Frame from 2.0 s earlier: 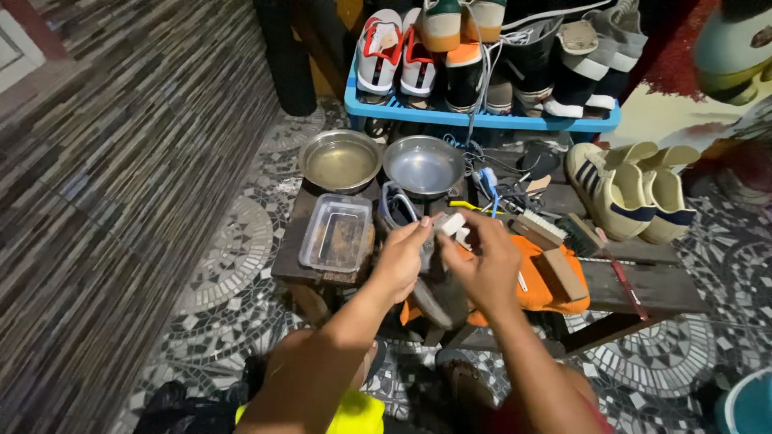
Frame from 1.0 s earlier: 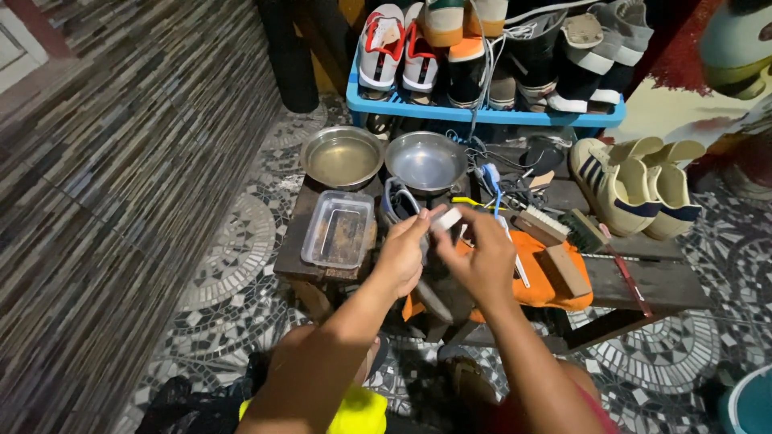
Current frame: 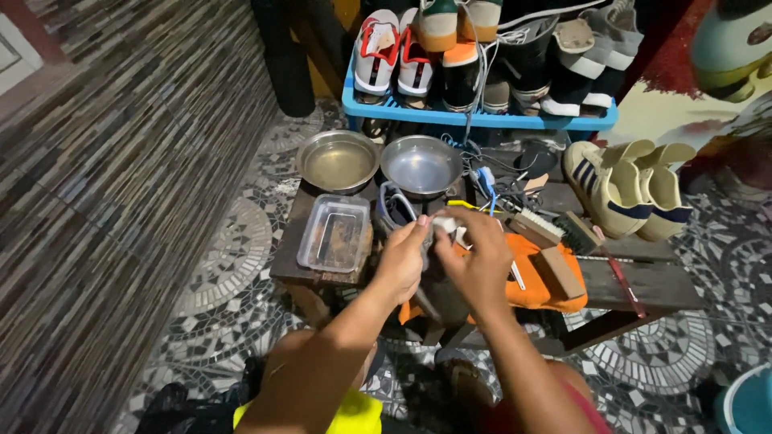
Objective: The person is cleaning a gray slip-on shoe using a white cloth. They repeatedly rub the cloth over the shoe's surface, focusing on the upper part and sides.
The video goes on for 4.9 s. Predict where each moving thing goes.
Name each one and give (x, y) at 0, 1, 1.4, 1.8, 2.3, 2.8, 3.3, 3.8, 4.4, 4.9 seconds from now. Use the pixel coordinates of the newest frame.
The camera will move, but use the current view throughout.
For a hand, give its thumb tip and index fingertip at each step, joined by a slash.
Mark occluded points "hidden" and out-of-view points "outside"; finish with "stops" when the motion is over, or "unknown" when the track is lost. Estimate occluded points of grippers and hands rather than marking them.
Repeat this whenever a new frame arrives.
small white cleaning pad: (444, 224) (460, 220) (449, 222) (430, 233) (459, 216) (459, 213) (490, 210) (446, 226) stops
left hand: (428, 216)/(440, 211) (441, 250)/(437, 227) (437, 241)/(442, 230) (429, 245)/(437, 227) (442, 241)/(446, 225) (443, 240)/(445, 224) (448, 239)/(442, 223) (435, 244)/(442, 228) stops
right hand: (435, 229)/(443, 211) (456, 229)/(475, 206) (440, 231)/(457, 209) (423, 240)/(435, 215) (451, 228)/(468, 206) (451, 223)/(471, 201) (481, 219)/(503, 198) (440, 237)/(457, 214) (432, 233)/(448, 213) (438, 232)/(454, 209)

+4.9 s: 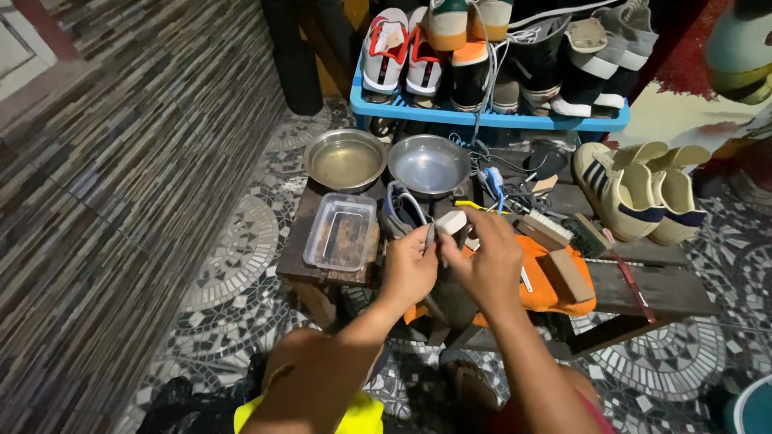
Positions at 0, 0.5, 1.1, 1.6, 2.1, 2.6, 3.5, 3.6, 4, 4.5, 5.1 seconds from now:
small white cleaning pad: (451, 222) (455, 218) (451, 217) (438, 228) (458, 224) (463, 219) (469, 210) (458, 216) (489, 212) (459, 220) (461, 218)
left hand: (439, 240)/(448, 224) (441, 237)/(449, 222) (440, 245)/(446, 234) (436, 242)/(442, 247) (441, 233)/(451, 209) (441, 235)/(450, 207) (448, 237)/(452, 210) (444, 236)/(451, 213) (450, 234)/(453, 205) stops
right hand: (444, 232)/(461, 209) (447, 228)/(464, 215) (444, 226)/(459, 217) (426, 238)/(444, 225) (453, 236)/(473, 208) (451, 227)/(471, 213) (461, 220)/(481, 202) (450, 227)/(469, 207) (485, 221)/(503, 202) (445, 231)/(465, 212) (450, 230)/(467, 213)

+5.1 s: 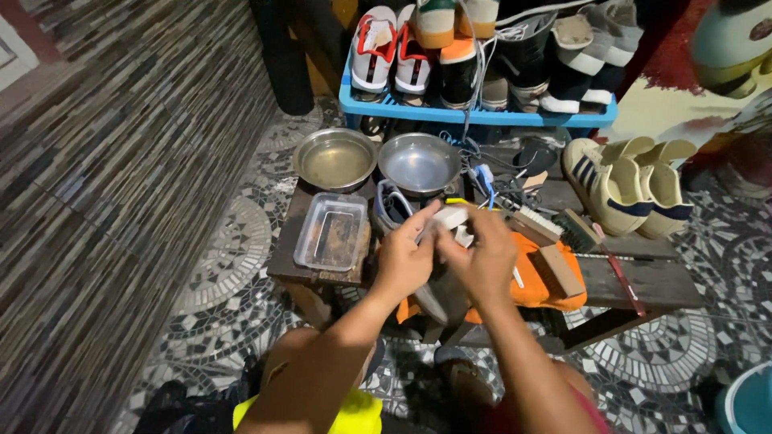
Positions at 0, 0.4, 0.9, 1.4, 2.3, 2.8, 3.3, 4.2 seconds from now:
small white cleaning pad: (450, 216) (465, 214) (451, 215) (442, 220) (455, 217) (452, 220) (454, 214) (464, 217)
left hand: (433, 229)/(442, 197) (439, 229)/(445, 198) (437, 232)/(442, 204) (430, 231)/(441, 201) (439, 227)/(446, 205) (429, 223)/(440, 205) (428, 221)/(439, 203) (417, 217)/(428, 202)
right hand: (439, 227)/(456, 210) (458, 222)/(475, 202) (441, 224)/(460, 205) (430, 230)/(448, 207) (445, 225)/(467, 210) (440, 229)/(461, 207) (443, 227)/(462, 205) (456, 226)/(474, 210)

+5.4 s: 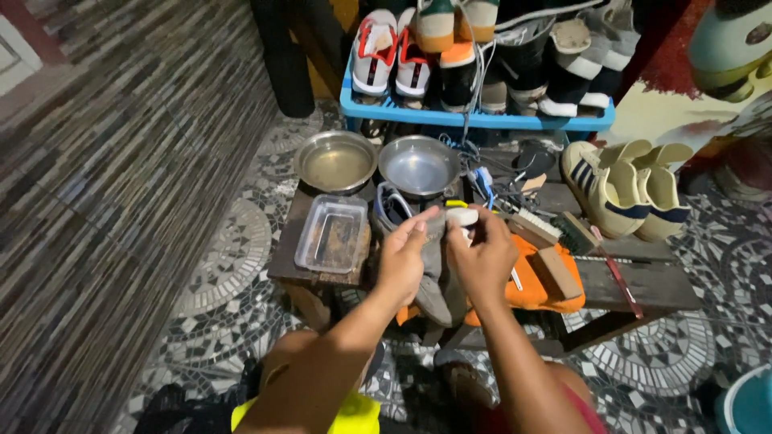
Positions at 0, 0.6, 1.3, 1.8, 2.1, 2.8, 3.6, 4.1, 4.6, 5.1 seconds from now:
small white cleaning pad: (462, 217) (448, 221) (458, 224) (454, 227) (453, 226) (457, 222) (461, 252) (450, 246) (435, 252) (426, 255)
left hand: (420, 222)/(432, 206) (424, 225)/(437, 207) (429, 222)/(433, 209) (432, 225)/(437, 213) (431, 225)/(438, 213) (429, 224)/(436, 210) (430, 227)/(432, 228) (415, 223)/(431, 233) (420, 223)/(434, 230) (418, 223)/(429, 233)
right hand: (456, 226)/(472, 210) (437, 231)/(456, 209) (459, 238)/(465, 201) (450, 238)/(455, 216) (451, 234)/(455, 215) (452, 230)/(460, 212) (455, 260)/(467, 236) (444, 255)/(461, 230) (428, 253)/(436, 247) (419, 257)/(426, 253)

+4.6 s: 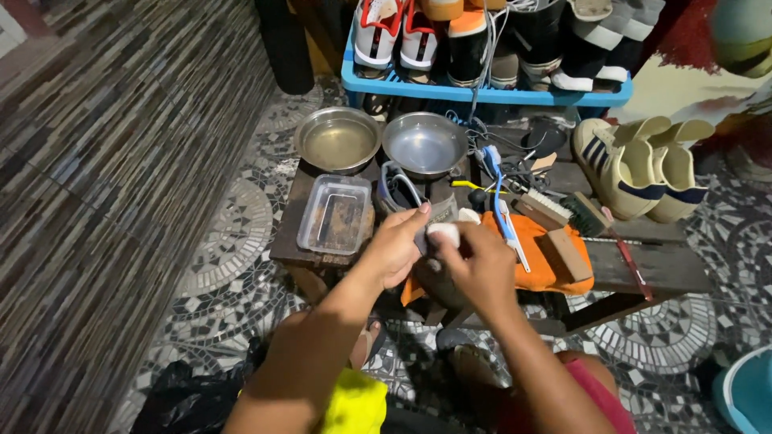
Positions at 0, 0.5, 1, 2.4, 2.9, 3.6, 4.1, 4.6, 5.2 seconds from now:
small white cleaning pad: (443, 234) (434, 237) (440, 230) (443, 227) (434, 230) (434, 236) (443, 232) (442, 224) (477, 218)
right hand: (436, 235)/(444, 229) (427, 239)/(434, 235) (437, 230)/(444, 223) (438, 227)/(446, 220) (428, 233)/(437, 228) (427, 238)/(438, 230) (437, 234)/(446, 229) (438, 225)/(444, 221) (475, 220)/(485, 220)

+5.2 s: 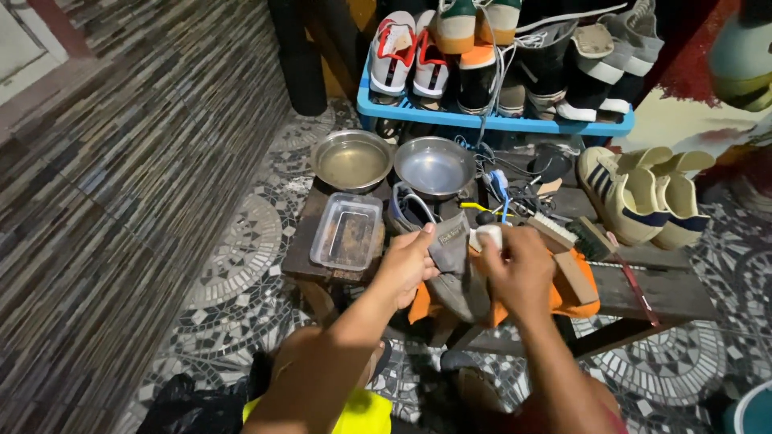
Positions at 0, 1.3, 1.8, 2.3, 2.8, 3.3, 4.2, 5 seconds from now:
small white cleaning pad: (486, 237) (463, 249) (457, 252) (451, 254) (464, 247) (457, 251) (450, 256) (456, 251)
left hand: (434, 220)/(442, 231) (444, 224)/(459, 239) (440, 222)/(455, 235) (443, 219)/(453, 231) (441, 225)/(452, 241) (440, 222)/(449, 234) (440, 218)/(454, 231) (447, 220)/(455, 229)
right hand: (484, 239)/(493, 240) (451, 255)/(470, 243) (445, 258)/(464, 244) (438, 262)/(455, 246) (453, 255)/(473, 240) (446, 257)/(461, 241) (438, 264)/(454, 245) (446, 259)/(465, 243)

